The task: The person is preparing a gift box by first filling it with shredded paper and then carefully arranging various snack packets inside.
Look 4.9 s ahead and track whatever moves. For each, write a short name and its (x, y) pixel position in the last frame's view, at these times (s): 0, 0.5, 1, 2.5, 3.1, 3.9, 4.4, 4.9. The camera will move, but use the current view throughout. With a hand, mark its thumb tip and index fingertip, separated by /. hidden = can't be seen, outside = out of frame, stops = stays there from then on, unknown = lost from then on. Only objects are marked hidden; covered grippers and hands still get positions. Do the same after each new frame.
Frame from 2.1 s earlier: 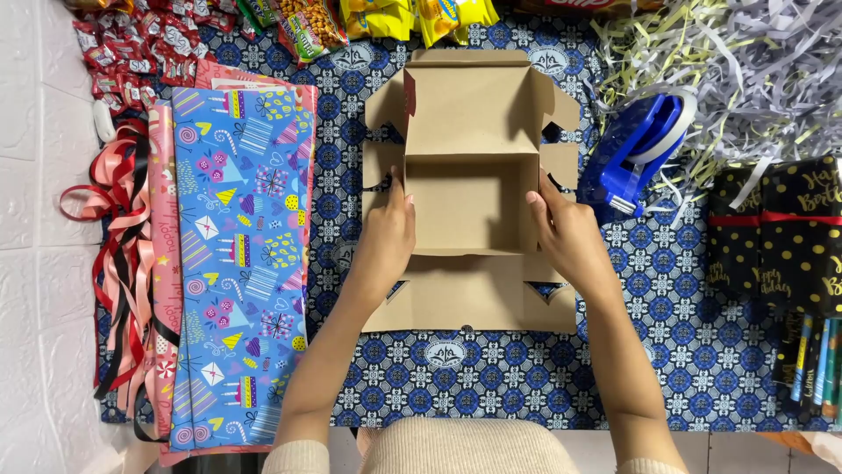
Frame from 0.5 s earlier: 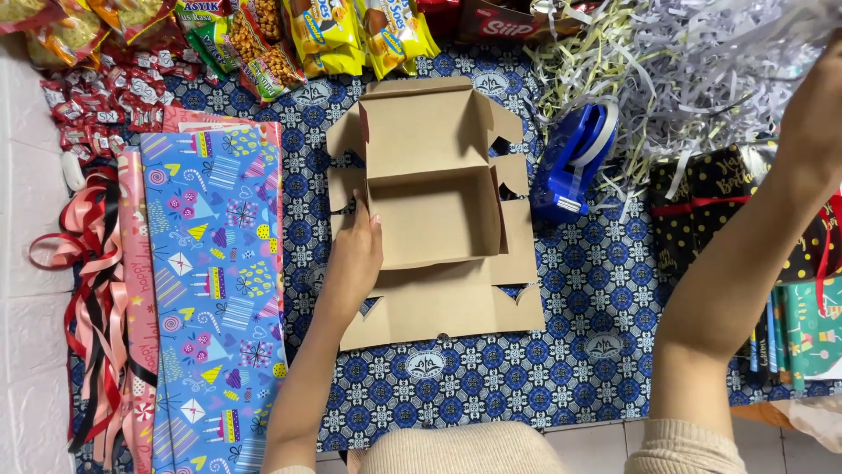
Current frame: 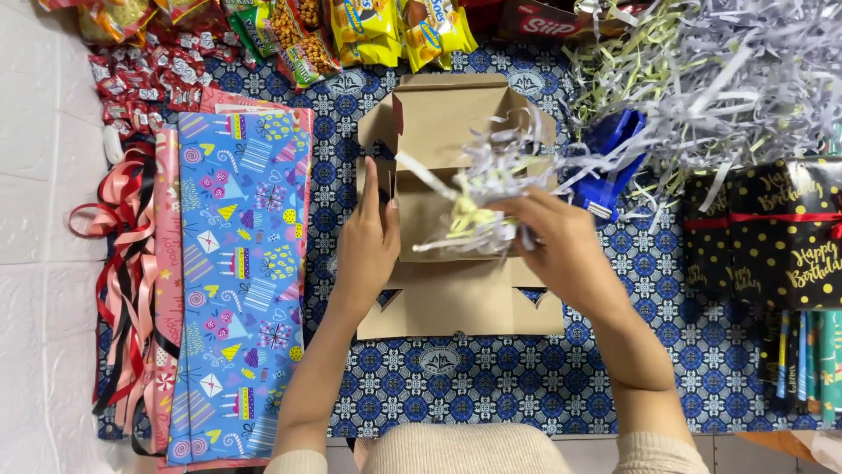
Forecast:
bunch of shredded paper: (484, 195) (474, 194) (476, 210) (463, 210) (458, 215) stops
left hand: (392, 205)/(370, 158) (431, 231)/(445, 190) (432, 226)/(445, 200) (431, 227)/(452, 201) (415, 221)/(428, 193) (408, 233)/(411, 238) (437, 227)/(428, 215) (432, 228)/(433, 209)
right hand: (513, 229)/(489, 209) (460, 234)/(445, 207) (569, 202)/(571, 143) (466, 237)/(449, 208) (488, 238)/(480, 221) (494, 213)/(479, 204) (495, 213)/(484, 200) (486, 221)/(470, 207)

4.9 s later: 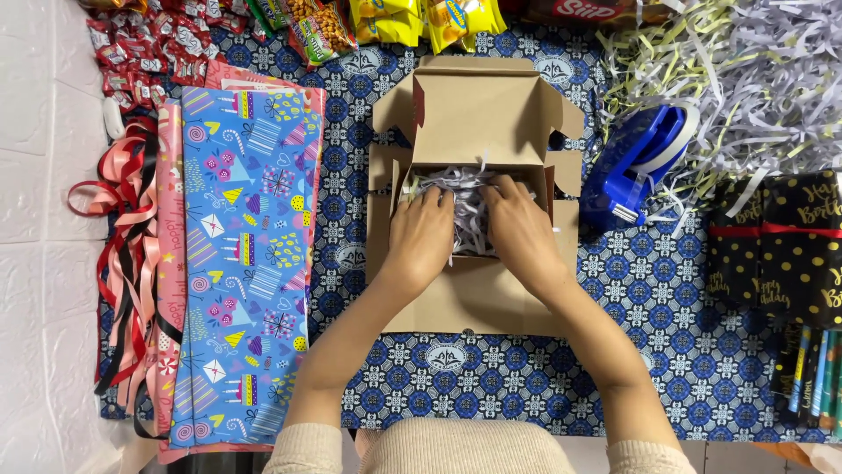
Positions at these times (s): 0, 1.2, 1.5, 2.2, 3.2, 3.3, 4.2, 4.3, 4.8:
bunch of shredded paper: (471, 208) (470, 203) (470, 203) (484, 197) (482, 195) (481, 196) (477, 204) (477, 204) (468, 207)
left hand: (445, 219)/(447, 199) (399, 222)/(389, 194) (410, 226)/(399, 193) (474, 224)/(480, 190) (441, 202)/(461, 187) (444, 200)/(463, 188) (460, 206)/(458, 187) (463, 206)/(462, 186) (412, 197)/(402, 177)
right hand: (503, 215)/(487, 199) (539, 259)/(539, 241) (547, 234)/(545, 227) (515, 217)/(501, 196) (474, 225)/(485, 229) (486, 219)/(492, 222) (489, 205)/(498, 178) (488, 207)/(492, 179) (494, 192)/(493, 169)

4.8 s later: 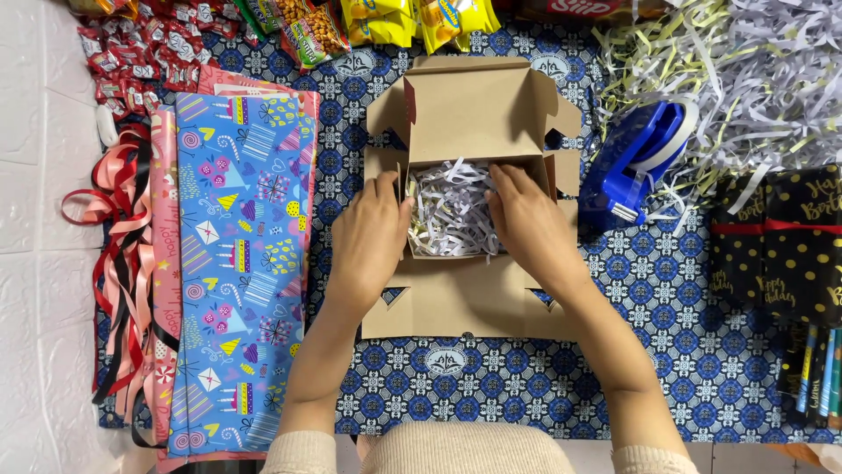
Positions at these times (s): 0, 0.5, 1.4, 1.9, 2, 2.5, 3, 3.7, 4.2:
bunch of shredded paper: (464, 209) (463, 205) (469, 208) (471, 207) (470, 208) (473, 209) (472, 208) (482, 207) (481, 212)
left hand: (407, 200)/(396, 179) (409, 214)/(406, 183) (410, 215)/(407, 182) (410, 215)/(407, 182) (410, 215)/(406, 182) (412, 215)/(408, 183) (412, 217)/(409, 183) (462, 215)/(476, 174) (473, 219)/(470, 185)
right hand: (491, 193)/(489, 170) (460, 204)/(449, 185) (499, 233)/(489, 224) (495, 236)/(490, 238) (499, 235)/(491, 236) (492, 259)/(488, 257) (488, 237)/(483, 239) (512, 209)/(507, 177) (509, 214)/(503, 181)

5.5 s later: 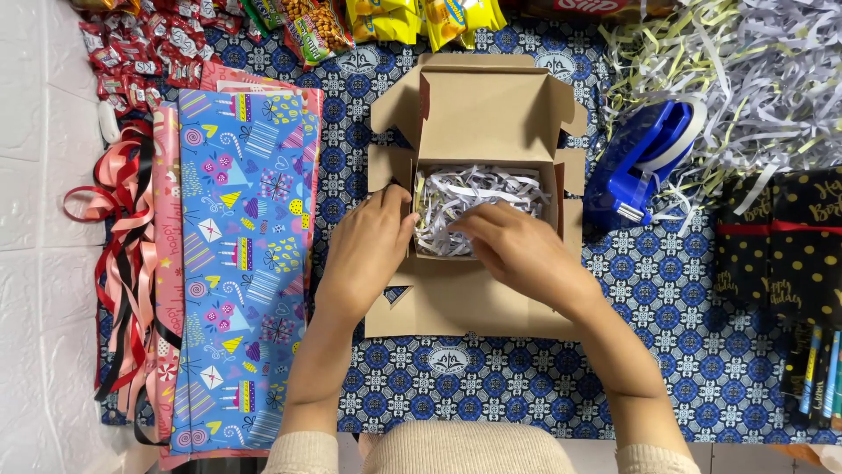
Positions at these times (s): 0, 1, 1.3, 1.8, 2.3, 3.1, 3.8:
left hand: (412, 218)/(408, 205) (428, 227)/(422, 204) (427, 229)/(420, 206) (426, 230)/(419, 205) (426, 228)/(421, 204) (460, 233)/(449, 227) (455, 222)/(467, 192)
right hand: (472, 237)/(459, 232) (495, 207)/(492, 187) (491, 211)/(490, 192) (498, 211)/(494, 192) (490, 217)/(486, 197) (496, 201)/(500, 181) (496, 224)/(485, 206)

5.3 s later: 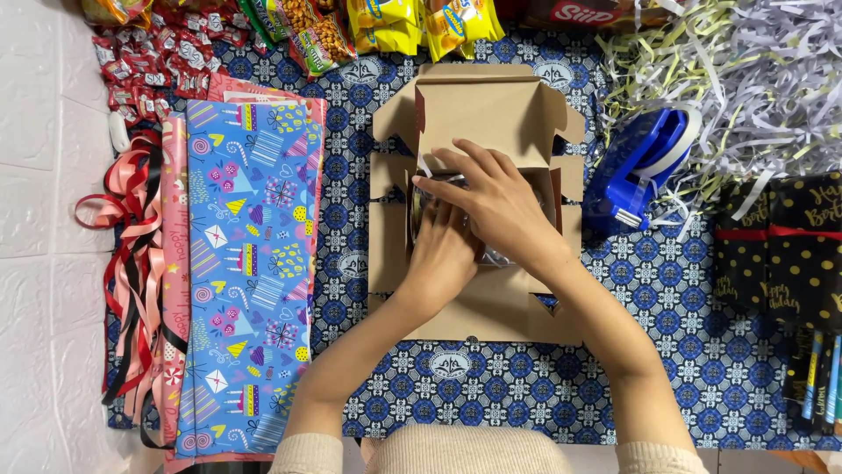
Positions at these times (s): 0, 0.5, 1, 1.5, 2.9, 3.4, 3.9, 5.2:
left hand: (470, 251)/(475, 217) (479, 230)/(469, 204) (476, 229)/(463, 200) (478, 227)/(458, 201) (412, 222)/(400, 186) (417, 241)/(417, 199) (412, 236)/(410, 190) (417, 238)/(408, 196)
right hand: (468, 183)/(426, 180) (483, 191)/(462, 175) (492, 216)/(479, 192) (500, 211)/(492, 187) (563, 213)/(565, 197) (537, 221)/(544, 202) (585, 280)/(606, 287) (760, 349)/(752, 317)

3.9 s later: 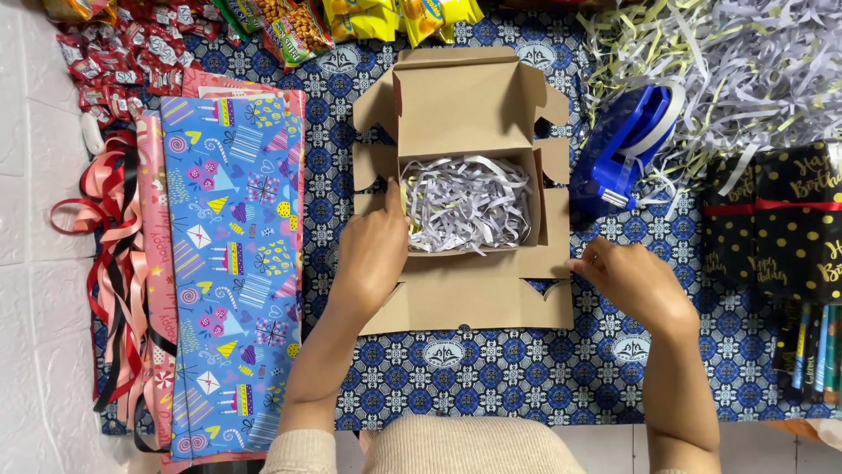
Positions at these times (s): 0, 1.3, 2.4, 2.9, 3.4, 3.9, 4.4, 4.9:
yellow and red noodle snack packet: hidden hidden hidden hidden hidden outside outside (452, 207)
left hand: (396, 226)/(392, 180) (401, 228)/(391, 186) (352, 196)/(347, 172) (371, 197)/(345, 170) (251, 317)/(226, 248) outside (95, 374)/(95, 306) (359, 275)/(341, 220)
right hand: (572, 263)/(593, 269) (742, 322)/(734, 291) (554, 226)/(554, 210) (506, 162)/(515, 152) outside outside outside (489, 221)/(485, 222)

